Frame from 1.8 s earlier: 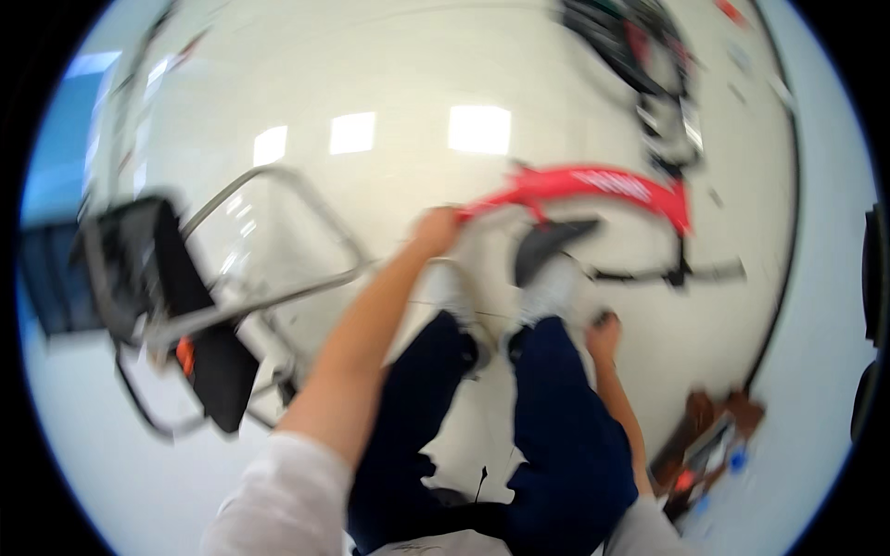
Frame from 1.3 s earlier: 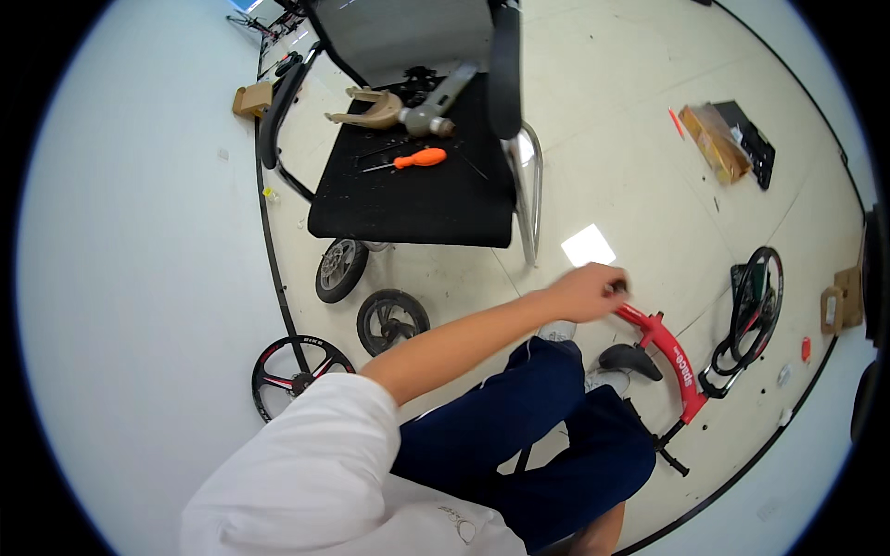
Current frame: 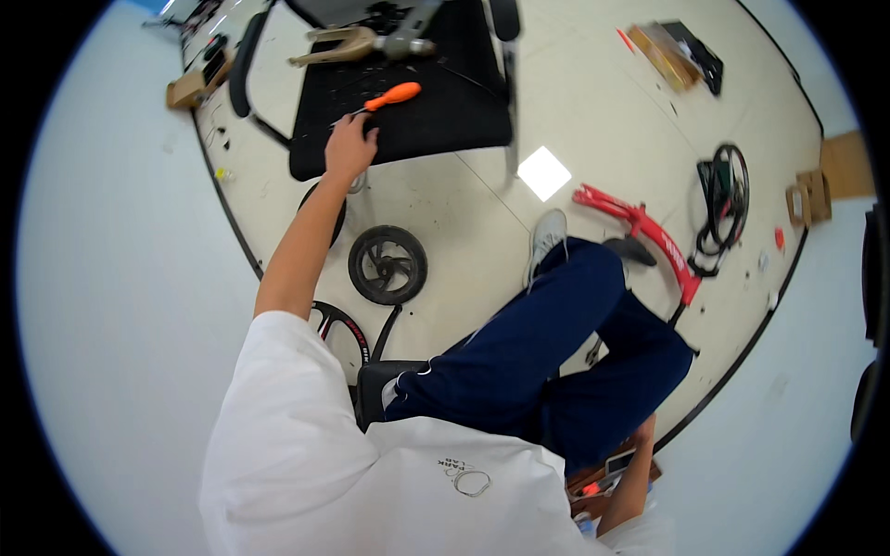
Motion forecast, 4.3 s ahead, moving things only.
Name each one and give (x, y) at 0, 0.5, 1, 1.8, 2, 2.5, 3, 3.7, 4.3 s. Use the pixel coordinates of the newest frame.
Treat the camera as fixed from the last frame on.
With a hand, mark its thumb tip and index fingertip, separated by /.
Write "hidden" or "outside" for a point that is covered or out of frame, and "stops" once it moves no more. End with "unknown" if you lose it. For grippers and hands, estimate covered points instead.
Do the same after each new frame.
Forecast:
red balance bike: (667, 247) (667, 247) (667, 247) (667, 247) (671, 238) (675, 234) (678, 190) (647, 209) (654, 221)
large black hex key: (354, 91) (354, 92) (354, 94) (467, 149) (448, 176) (425, 204) (467, 152) (609, 183) (653, 193)
left hand: (364, 132)/(358, 119) (357, 135)/(356, 119) (332, 116)/(327, 102) (464, 154)/(462, 153) (452, 168)/(452, 166) (418, 202)/(416, 201) (460, 174)/(461, 169) (626, 206)/(627, 207) (657, 232)/(657, 232)
right hand: (634, 400)/(630, 396) (604, 381)/(601, 383) (617, 396)/(613, 394) (647, 337)/(652, 341) (659, 314)/(672, 319) (674, 304)/(677, 311) (696, 242)/(695, 246) (657, 229)/(651, 233) (665, 188)/(666, 192)

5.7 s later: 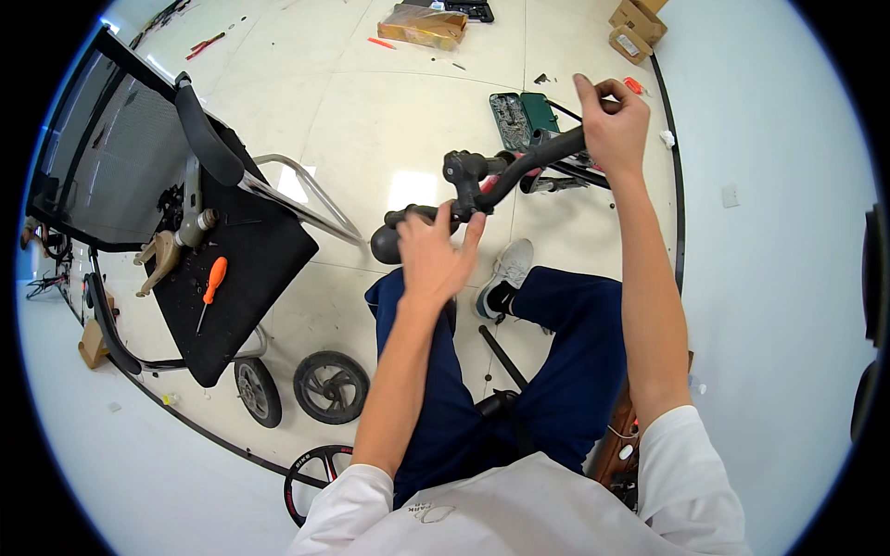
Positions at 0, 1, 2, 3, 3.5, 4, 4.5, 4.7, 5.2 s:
red balance bike: (498, 170) (475, 209) (434, 220) (430, 221) (434, 218) (427, 224) (423, 223) (408, 228) (418, 214)
large black hex key: (567, 111) (575, 154) (493, 251) (492, 242) (497, 245) hidden hidden hidden hidden
left hand: (479, 221)/(451, 208) (520, 280)/(516, 280) (501, 260)/(496, 273) (503, 255)/(502, 260) (506, 253)/(505, 260) (512, 249)/(513, 252) (527, 244)/(523, 217) (511, 239)/(504, 208) (519, 215)/(522, 208)
right hand: (578, 79)/(586, 106) (582, 167)/(578, 163) (511, 257)/(509, 249) (507, 246)/(508, 249) (513, 253)/(512, 247) (459, 239)/(472, 234) (456, 262)/(463, 262) (442, 253)/(444, 252) (411, 255)/(417, 255)

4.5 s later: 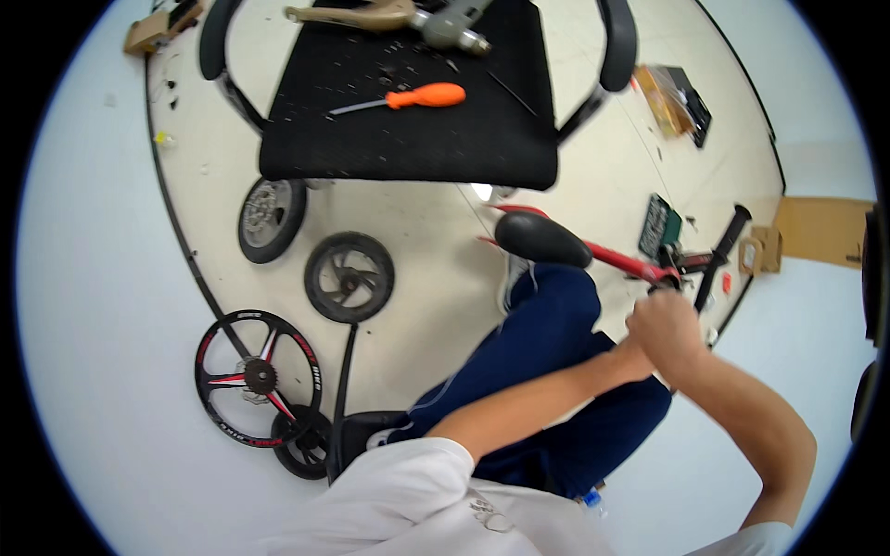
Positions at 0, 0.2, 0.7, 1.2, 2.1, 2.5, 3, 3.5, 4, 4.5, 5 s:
red balance bike: (619, 260) (616, 256) (619, 251) (635, 250) (636, 258) (639, 263) (639, 259) (637, 258) stops
large black hex key: hidden hidden hidden (476, 103) (500, 119) stops
thin black hex key: (512, 93) (512, 93) (512, 93) (512, 93) (699, 343) (661, 289) (654, 281) (654, 280) (649, 285) (656, 287) (658, 283)
left hand: (672, 346)/(679, 327) (682, 340)/(688, 318) (684, 326)/(683, 321) (676, 345)/(672, 332) (665, 320)/(647, 332) (661, 314)/(649, 329) (661, 317)/(652, 331) stops
right hand: (654, 324)/(651, 326) (649, 309)/(644, 307) (657, 300)/(653, 302) (498, 104)/(505, 100) (728, 301)/(721, 289) (688, 303)/(677, 298) (685, 300)/(676, 297) (681, 299)/(682, 291) (673, 300)/(684, 292) (688, 295)/(690, 295) (708, 281)/(706, 278)

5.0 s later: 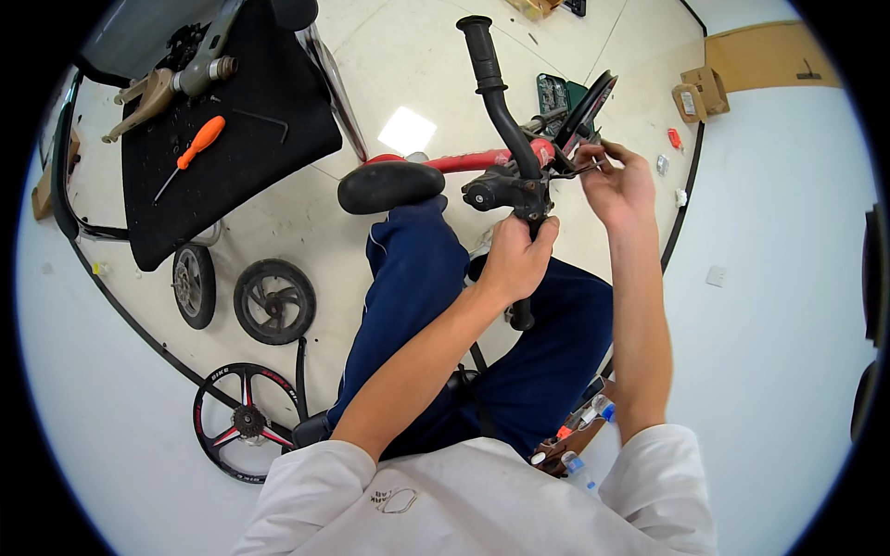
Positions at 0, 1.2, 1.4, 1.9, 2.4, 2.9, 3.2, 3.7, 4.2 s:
red balance bike: (470, 161) (463, 164) (467, 163) (523, 150) (546, 160) (527, 152) (433, 155) (385, 176) (430, 165)
thin black hex key: (577, 171) (583, 204) (607, 214) (640, 227) (660, 236) (660, 236) (660, 236) (661, 234) (613, 229)
left hand: (553, 221)/(543, 243) (557, 216)/(547, 237) (556, 217)/(549, 238) (543, 208)/(529, 233) (507, 192)/(503, 213) (476, 145)/(479, 168) (433, 178)/(434, 221) (358, 176)/(385, 231) (426, 202)/(444, 251)
right hand: (603, 146)/(599, 144) (578, 227)/(599, 184) (571, 228)/(565, 218) (605, 235)/(599, 235) (529, 328)/(526, 329) (553, 322)/(547, 323) (617, 259)/(618, 261) (644, 241)/(646, 241) (593, 235)/(596, 236)

